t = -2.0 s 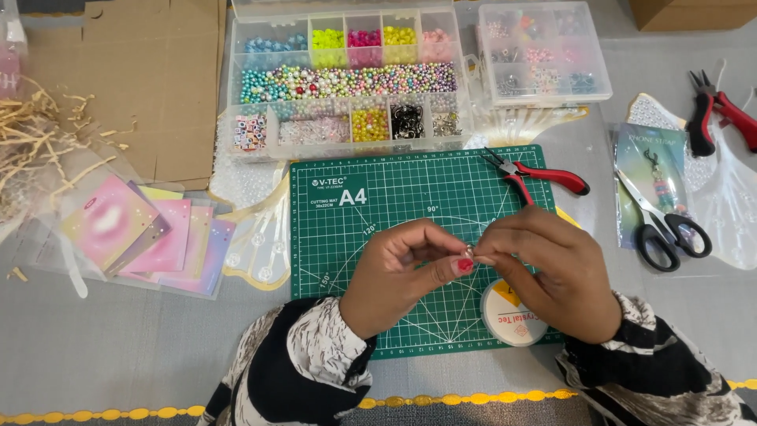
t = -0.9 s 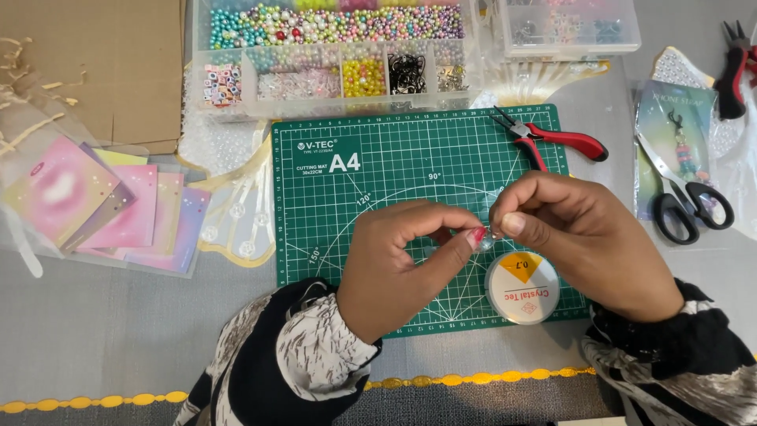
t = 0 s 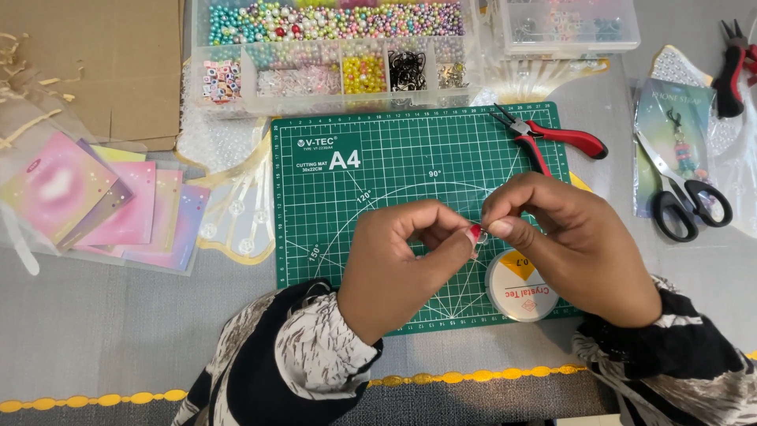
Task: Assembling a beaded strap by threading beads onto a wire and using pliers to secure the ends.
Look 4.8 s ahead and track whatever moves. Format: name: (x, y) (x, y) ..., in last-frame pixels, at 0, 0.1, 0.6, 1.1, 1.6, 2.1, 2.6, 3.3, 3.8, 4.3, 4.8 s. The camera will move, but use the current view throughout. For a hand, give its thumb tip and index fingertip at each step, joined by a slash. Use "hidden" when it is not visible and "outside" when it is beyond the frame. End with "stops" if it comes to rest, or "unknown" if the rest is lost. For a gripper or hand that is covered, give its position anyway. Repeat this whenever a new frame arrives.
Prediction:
pastel beaded charm: (479, 239) (477, 240) (473, 229) (467, 225) (463, 231) (471, 228) (467, 219) (470, 231) (468, 230) (470, 231) (469, 236)
left hand: (473, 235)/(475, 248) (473, 235)/(475, 248) (467, 228)/(468, 243) (461, 222)/(465, 233) (459, 214)/(462, 227) (461, 216)/(468, 219) (458, 213)/(463, 218) (467, 217)/(471, 217) stops
right hand: (492, 224)/(488, 226) (492, 224)/(489, 228) (491, 220)/(485, 214) (486, 220)/(478, 218) (482, 223)/(472, 224) (489, 225)/(474, 226) (476, 235)/(471, 227) (499, 214)/(496, 209) (486, 229)/(498, 216) (484, 234)/(499, 213) (492, 223)/(522, 226)

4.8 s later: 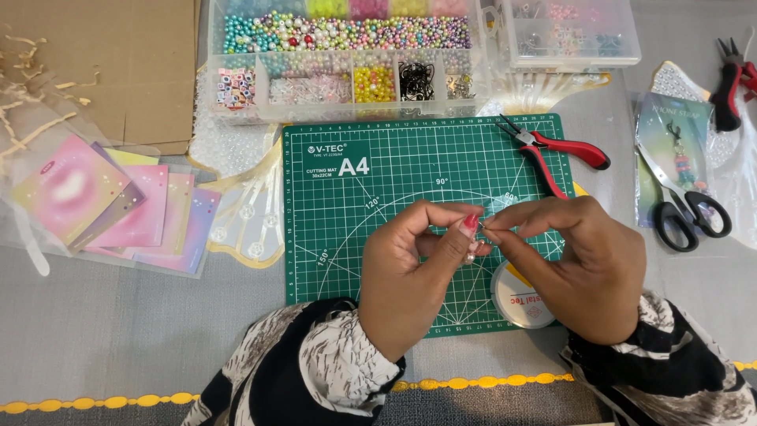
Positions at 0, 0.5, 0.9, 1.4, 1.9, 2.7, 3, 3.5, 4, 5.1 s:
pastel beaded charm: (475, 244) (477, 242) (478, 239) (479, 232) (474, 236) (490, 229) (491, 229) (489, 230) (485, 235) (480, 242)
right hand: (497, 231)/(527, 235) (493, 232)/(527, 249) (493, 227)/(526, 255) (488, 237)/(523, 261) (483, 241)/(513, 262) (514, 219)/(562, 231) (509, 222)/(551, 225) (502, 231)/(533, 233) (507, 230)/(539, 244) (515, 257)/(523, 262)

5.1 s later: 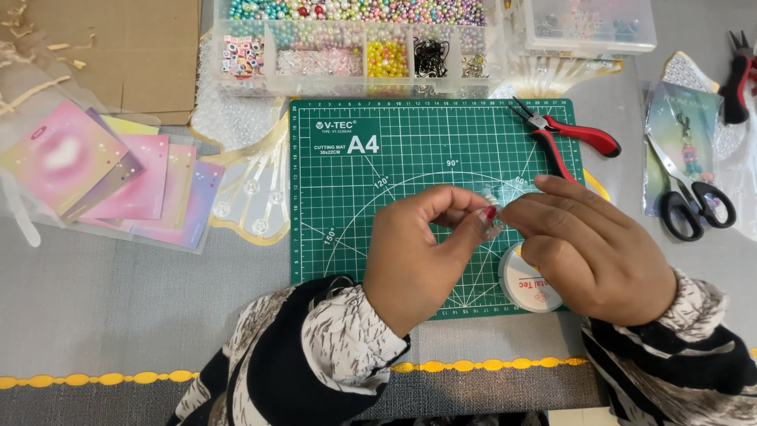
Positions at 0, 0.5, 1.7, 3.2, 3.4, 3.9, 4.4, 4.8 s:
pastel beaded charm: (493, 226) (494, 224) (475, 222) (488, 234) (490, 235) (462, 222) (425, 182) (432, 169)
left hand: (489, 212)/(497, 211) (487, 206)/(495, 208) (478, 195)/(482, 194) (476, 216)/(478, 205) (470, 215)/(476, 219) (449, 200)/(461, 200) (415, 162)/(428, 168) (419, 159)/(433, 162)
right hand: (529, 241)/(537, 247) (522, 220)/(552, 245) (497, 229)/(490, 197) (521, 212)/(519, 217) (514, 212)/(515, 224) (539, 183)/(518, 186) (533, 60)/(512, 52) (442, 51)/(423, 55)

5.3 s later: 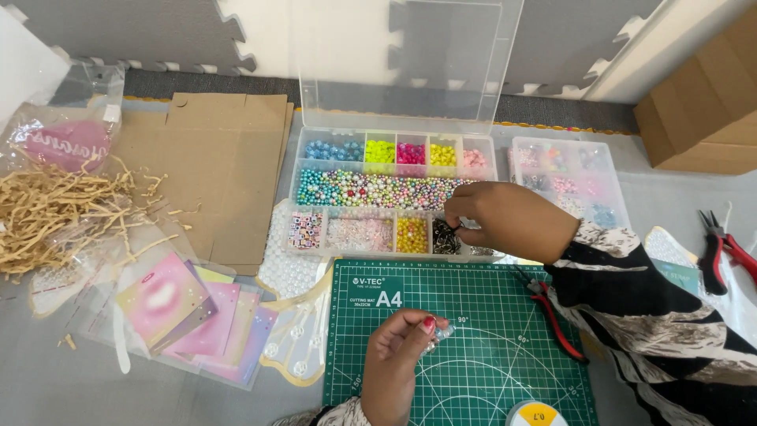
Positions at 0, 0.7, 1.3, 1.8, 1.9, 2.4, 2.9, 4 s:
pastel beaded charm: (440, 336) (438, 338) (437, 341) (449, 348) (453, 353) (466, 386) (468, 402) (474, 418)
black cord loop strap: hidden (446, 234) (447, 229) (495, 341) (490, 350) (482, 373) (478, 377) (484, 380)
left hand: (431, 321)/(443, 322) (431, 319)/(442, 322) (432, 323)/(443, 324) (443, 344)/(454, 345) (445, 352)/(458, 349) (471, 374)/(474, 384) (472, 375)/(483, 384) (482, 390)/(498, 393)
right hand: (460, 233)/(457, 230) (447, 229)/(450, 230) (451, 226)/(450, 215) (507, 328)/(495, 320) (505, 349)/(493, 337) (489, 371)/(475, 363) (486, 371)/(474, 369) (500, 382)/(481, 376)

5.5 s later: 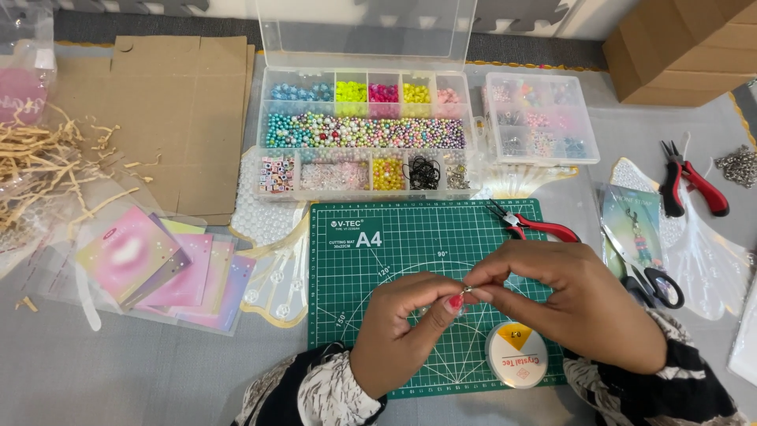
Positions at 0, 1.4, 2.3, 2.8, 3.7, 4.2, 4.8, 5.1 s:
pastel beaded charm: (459, 302) (445, 296) (451, 289) (454, 287) (461, 296) (459, 297) (470, 316) (471, 321)
black cord loop strap: (470, 290) (457, 289) hidden hidden (463, 304) (463, 306) (474, 321) (475, 328)
red-handled pliers: (524, 226) (524, 226) (524, 226) (524, 226) (526, 230) (545, 262) (524, 314) (518, 323)
left hand: (462, 296)/(482, 296) (460, 295)/(461, 282) (446, 280)/(460, 289) (451, 279)/(461, 292) (454, 292)/(463, 299) (454, 292)/(465, 306) (463, 310)/(473, 312) (464, 313)/(475, 316)
right hand: (479, 294)/(462, 285) (461, 286)/(469, 302) (511, 259)/(535, 212) (543, 260)/(538, 220) (530, 278)/(537, 227) (567, 299)/(539, 267) (549, 356)/(523, 313) (531, 359)/(528, 321)

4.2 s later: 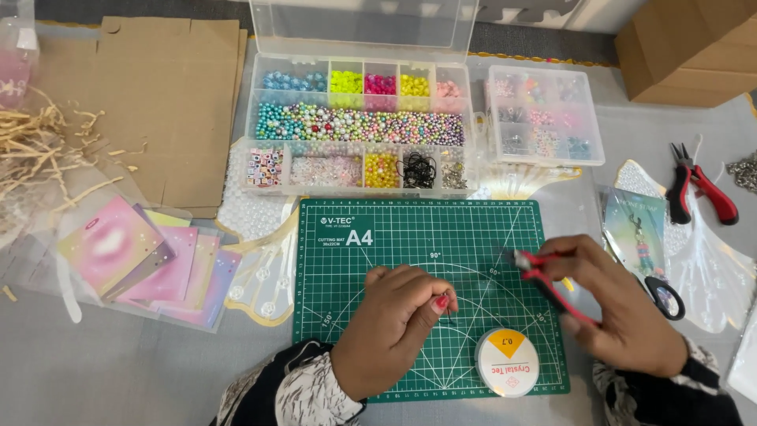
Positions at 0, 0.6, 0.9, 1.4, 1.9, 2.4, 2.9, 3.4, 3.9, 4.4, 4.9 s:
pastel beaded charm: (447, 304) (458, 325) (459, 330) (462, 346) (463, 361) (463, 364) (457, 371) (467, 335) (462, 322) (455, 320) (439, 321)
black cord loop strap: (451, 315) (462, 331) (462, 337) hidden hidden hidden hidden hidden hidden hidden hidden
red-handled pliers: (539, 271) (514, 325) (508, 334) (509, 349) (512, 359) (517, 360) (515, 362) (541, 349) (500, 345) (499, 344) (493, 344)
left hand: (442, 299)/(454, 314) (451, 319)/(462, 321) (451, 321)/(464, 324) (451, 335)/(466, 342) (451, 349)/(469, 354) (458, 347)/(476, 358) (460, 352)/(474, 361) (461, 335)/(469, 337) (457, 319)/(463, 325) (455, 321)/(462, 323) (458, 321)/(458, 314)
right hand: (561, 310)/(534, 275) (539, 369)/(515, 323) (520, 370)/(520, 331) (493, 369)/(494, 321) (504, 375)/(502, 335) (507, 379)/(503, 333) (505, 376)/(514, 349) (529, 371)/(518, 338) (487, 367)/(487, 341) (489, 366)/(500, 363) (482, 364)/(504, 379)

